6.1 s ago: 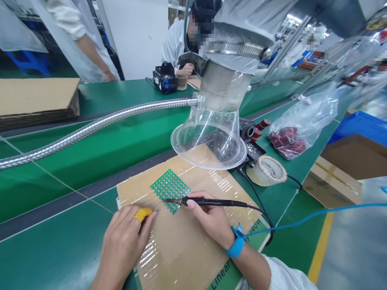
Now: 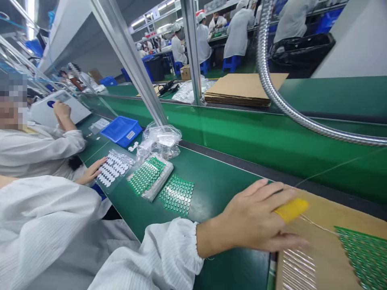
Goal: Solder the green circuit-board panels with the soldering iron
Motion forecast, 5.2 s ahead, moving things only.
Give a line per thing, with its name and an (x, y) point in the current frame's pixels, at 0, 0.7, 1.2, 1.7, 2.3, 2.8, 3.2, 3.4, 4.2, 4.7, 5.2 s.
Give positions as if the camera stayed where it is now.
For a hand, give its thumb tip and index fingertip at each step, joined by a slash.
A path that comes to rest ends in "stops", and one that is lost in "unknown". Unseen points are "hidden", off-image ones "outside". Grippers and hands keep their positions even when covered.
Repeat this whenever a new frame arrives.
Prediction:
thin silver solder wire: (296, 187) (311, 175) (290, 181) (304, 198) (304, 193) (306, 187) (309, 186) (310, 184) (309, 191) (306, 187) (322, 192)
left hand: (314, 243)/(301, 209) (338, 228)/(339, 221) (316, 229)/(311, 228) (360, 268)/(345, 271) (352, 261)/(334, 268) (364, 264)/(335, 267) (369, 281)/(353, 281) (366, 279)/(345, 278) (376, 282)/(348, 278) outside/(366, 285) outside

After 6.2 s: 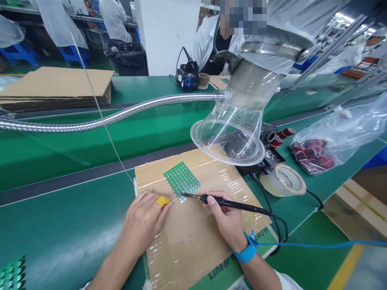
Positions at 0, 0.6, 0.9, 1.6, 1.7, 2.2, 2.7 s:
black soldering iron: (218, 201) (219, 200) (217, 200) (221, 209) (219, 208) (219, 209) (223, 208)
thin silver solder wire: (129, 177) (131, 180) (132, 178) (133, 187) (132, 186) (132, 188) (133, 179)
left hand: (169, 203)/(164, 211) (171, 202)/(167, 207) (171, 201)/(168, 205) (168, 209)/(167, 215) (169, 208)/(167, 216) (169, 207)/(169, 212) (175, 204)/(174, 207)
right hand: (208, 194)/(205, 194) (209, 195)/(206, 193) (208, 194)/(205, 193) (209, 203)/(206, 202) (209, 204)/(206, 202) (209, 203)/(206, 201) (215, 200)/(211, 200)

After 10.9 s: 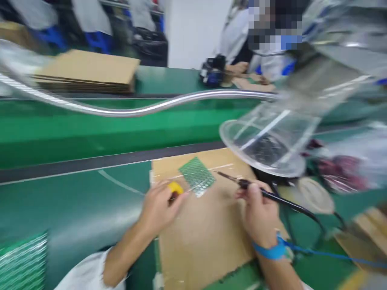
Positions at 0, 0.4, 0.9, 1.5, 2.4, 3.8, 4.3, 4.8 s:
black soldering iron: hidden (250, 194) (251, 201) (247, 201) (251, 201) (242, 198) (240, 194) (238, 190)
thin silver solder wire: (139, 193) (146, 186) (150, 190) (151, 190) (153, 190) (147, 189) (153, 185) (144, 184)
left hand: (187, 191)/(181, 198) (182, 198)/(179, 202) (187, 203)/(184, 205) (190, 202)/(187, 205) (190, 200)/(187, 202) (192, 196)/(187, 202) (198, 207)/(182, 207) (190, 196)/(179, 206)

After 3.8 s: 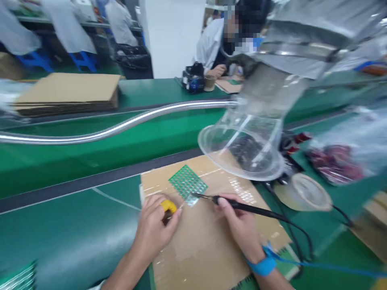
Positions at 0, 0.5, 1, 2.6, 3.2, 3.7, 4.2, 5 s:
black soldering iron: (231, 204) (229, 199) (227, 195) (230, 197) (319, 203) (381, 228) (301, 215) (225, 192)
thin silver solder wire: (134, 207) (144, 200) (133, 201) (139, 204) hidden hidden hidden (132, 200)
left hand: (181, 207)/(177, 214) (191, 217)/(175, 220) (180, 208)/(170, 220) (180, 203)/(169, 215) unknown
right hand: (227, 199)/(223, 200) (121, 211)/(123, 210) (208, 190)/(208, 194) (219, 189)/(217, 193) (333, 195)/(293, 191) (385, 212)/(351, 217) (302, 203)/(275, 199) (215, 185)/(215, 188)

